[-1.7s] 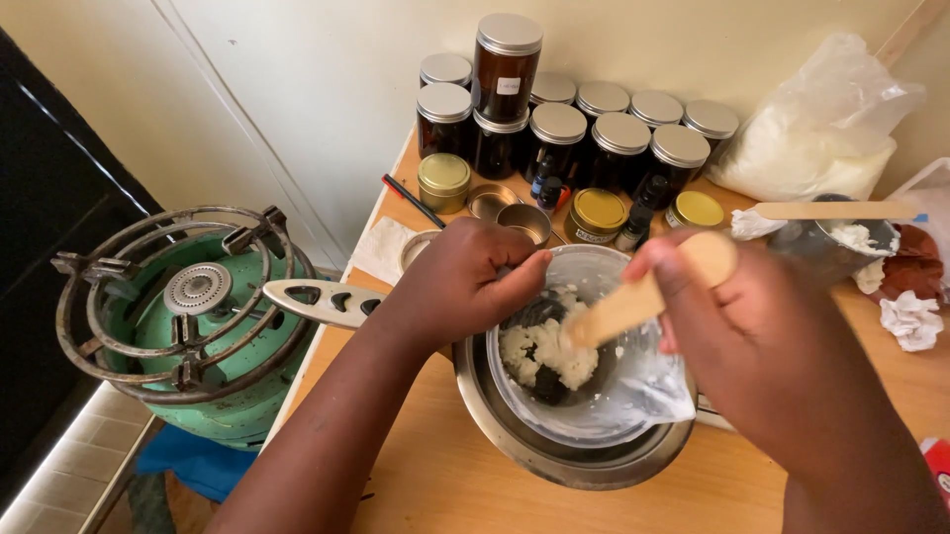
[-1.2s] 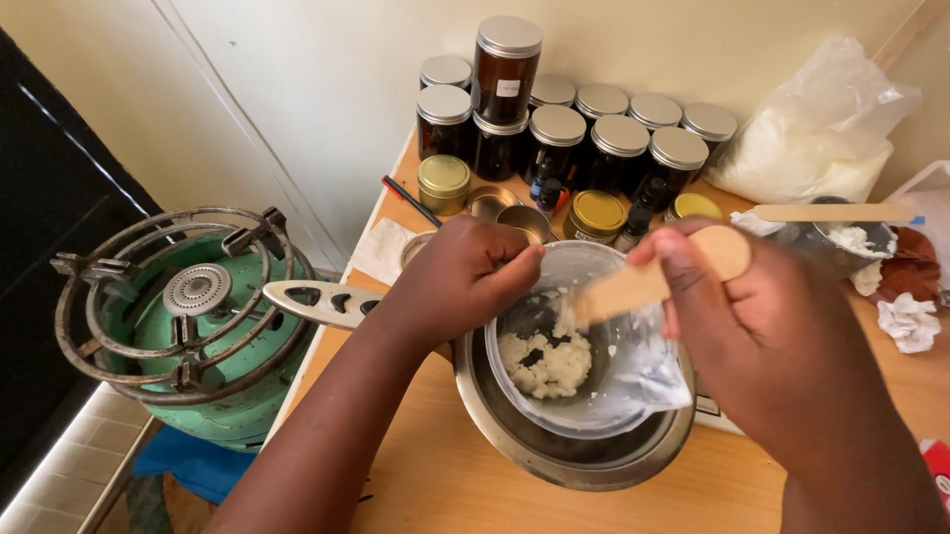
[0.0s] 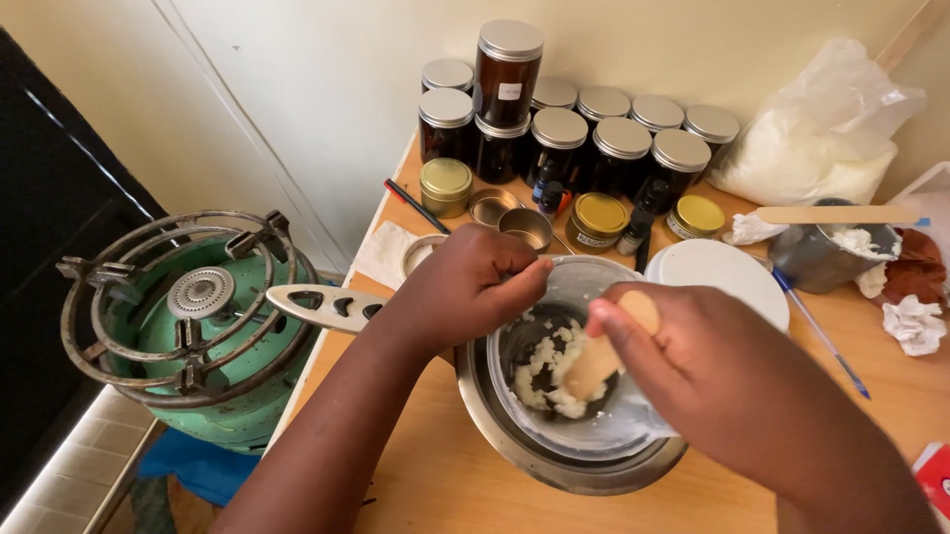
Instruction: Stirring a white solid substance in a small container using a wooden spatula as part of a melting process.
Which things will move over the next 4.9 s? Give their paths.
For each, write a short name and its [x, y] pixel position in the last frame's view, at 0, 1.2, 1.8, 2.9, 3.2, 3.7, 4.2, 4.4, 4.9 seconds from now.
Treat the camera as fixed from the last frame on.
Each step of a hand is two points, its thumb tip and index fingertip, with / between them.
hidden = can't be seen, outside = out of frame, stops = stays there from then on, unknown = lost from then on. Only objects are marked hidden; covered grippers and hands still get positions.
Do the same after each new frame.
wooden spatula: [609, 347] [605, 319] [594, 338] [612, 307] [567, 317] [607, 317] [591, 343] [634, 321] [613, 288]
right hand: [596, 310]/[619, 366] [599, 319]/[573, 316] [588, 294]/[595, 352] [597, 300]/[592, 321] [572, 289]/[544, 314] [590, 312]/[599, 341] [580, 310]/[590, 361] [629, 284]/[671, 349] [608, 272]/[607, 297]

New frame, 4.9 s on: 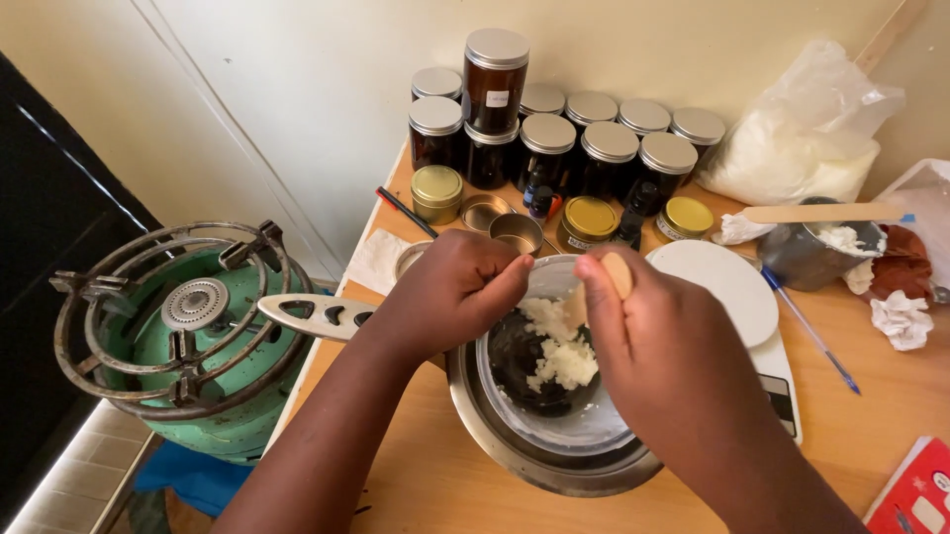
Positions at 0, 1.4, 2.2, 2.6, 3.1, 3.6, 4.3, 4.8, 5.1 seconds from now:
wooden spatula: [597, 291] [598, 339] [602, 314] [553, 328] [590, 308] [563, 340] [580, 344] [572, 292] [574, 329]
right hand: [591, 275]/[591, 300] [587, 299]/[634, 360] [587, 304]/[598, 333] [557, 299]/[534, 331] [585, 299]/[572, 311] [557, 313]/[543, 353] [560, 314]/[613, 365] [574, 277]/[554, 283] [572, 290]/[562, 335]

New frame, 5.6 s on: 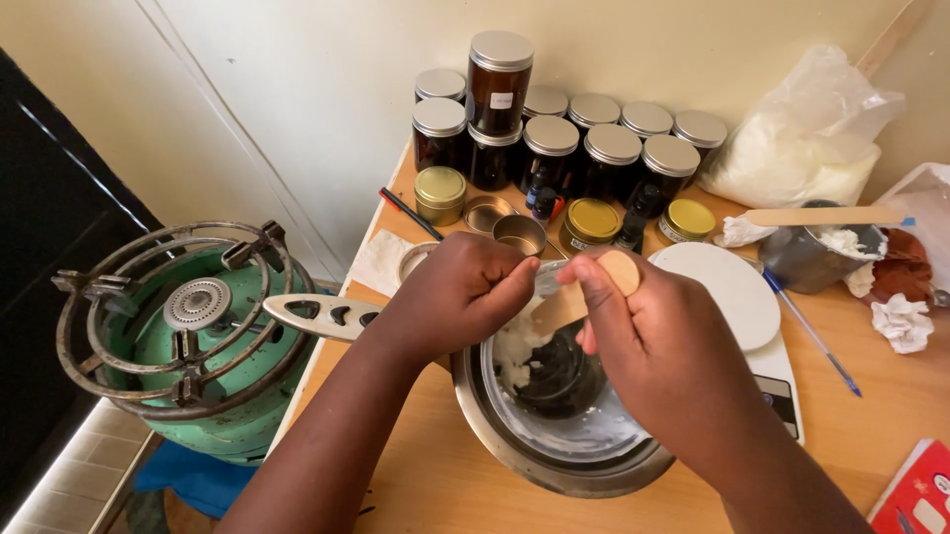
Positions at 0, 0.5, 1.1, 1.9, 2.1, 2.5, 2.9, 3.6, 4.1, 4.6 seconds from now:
wooden spatula: [580, 297] [602, 339] [595, 336] [585, 340] [622, 326] [580, 296] [608, 338] [584, 344] [589, 299] [600, 337]
right hand: [586, 270]/[559, 289] [594, 295]/[627, 358] [580, 307]/[625, 358] [576, 303]/[605, 370] [607, 300]/[632, 345] [583, 283]/[561, 284] [598, 304]/[600, 344] [582, 314]/[568, 353] [580, 287]/[560, 292] [588, 301]/[580, 341]

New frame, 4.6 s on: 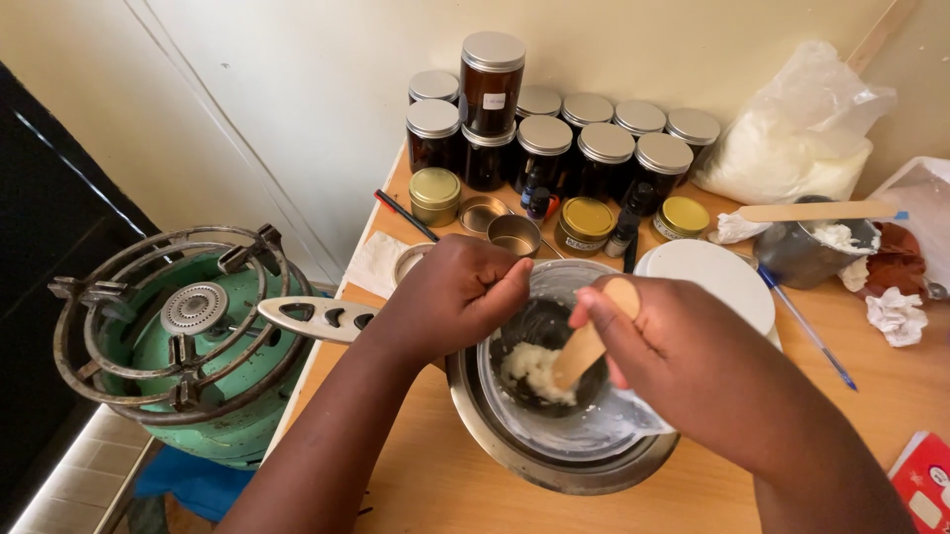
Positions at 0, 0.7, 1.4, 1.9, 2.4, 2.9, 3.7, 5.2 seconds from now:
wooden spatula: [594, 335] [701, 247] [805, 262] [691, 259] [818, 247] [796, 270] [635, 291] [583, 320]
right hand: [581, 299]/[575, 339] [720, 215]/[703, 210] [897, 236]/[837, 225] [738, 238]/[696, 242] outside/[890, 171] [823, 216]/[777, 241] [658, 288]/[614, 294] [545, 329]/[585, 353]

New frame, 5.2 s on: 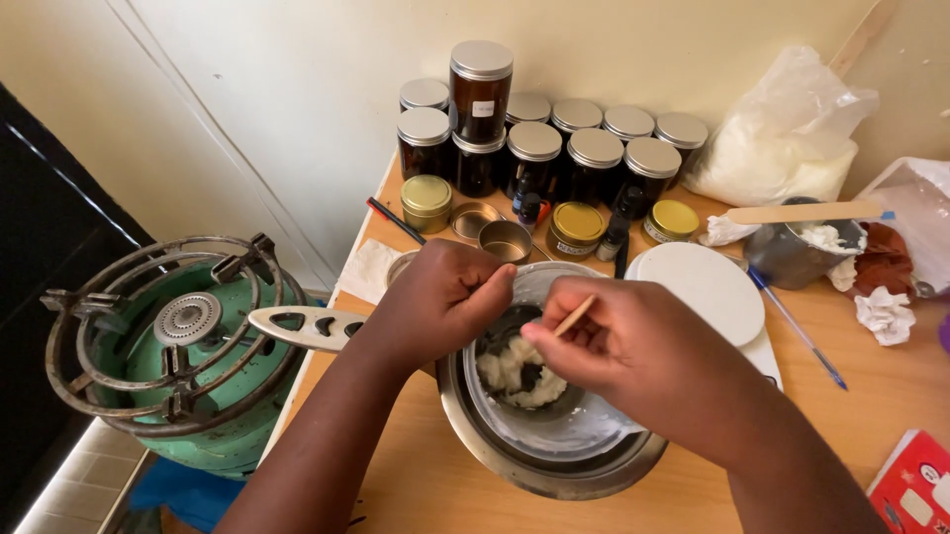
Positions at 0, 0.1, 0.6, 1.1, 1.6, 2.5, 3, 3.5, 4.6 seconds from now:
wooden spatula: [564, 325] [583, 316] [566, 310] [584, 302] [570, 318] [599, 319] [568, 335] [575, 328] [550, 351]
right hand: [527, 335]/[567, 358] [553, 325]/[587, 355] [526, 321]/[549, 344] [548, 310]/[574, 343] [539, 324]/[566, 343] [560, 329]/[586, 356] [542, 339]/[581, 363] [540, 338]/[585, 365] [523, 344]/[558, 372]

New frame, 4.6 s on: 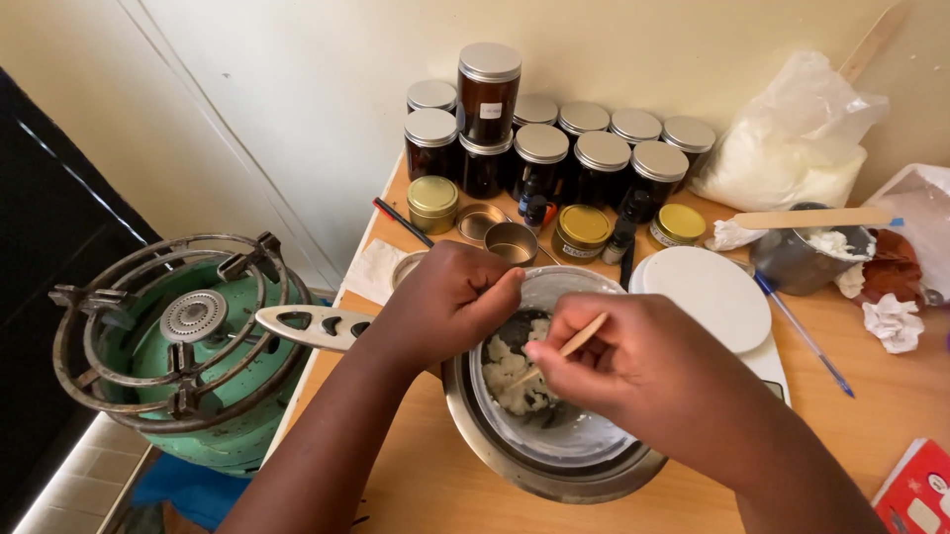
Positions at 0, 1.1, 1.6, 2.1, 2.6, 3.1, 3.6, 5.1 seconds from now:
wooden spatula: [558, 353] [690, 275] [621, 255] [672, 291] [658, 293] [568, 291] [552, 385] [637, 263]
clear plastic measuring jug: [563, 366] [568, 344] [567, 355] [565, 351] [569, 336] [567, 368] stops
left hand: [525, 275]/[471, 307] [510, 260]/[464, 295] [517, 270]/[468, 305] [510, 259]/[463, 297] [506, 255]/[463, 291] [522, 266]/[472, 303] stops
right hand: [532, 345]/[566, 374] [701, 240]/[688, 257] [627, 234]/[612, 238] [682, 260]/[668, 262] [669, 258]/[668, 261] [583, 291]/[547, 285] [602, 390]/[523, 389] [668, 218]/[623, 240]

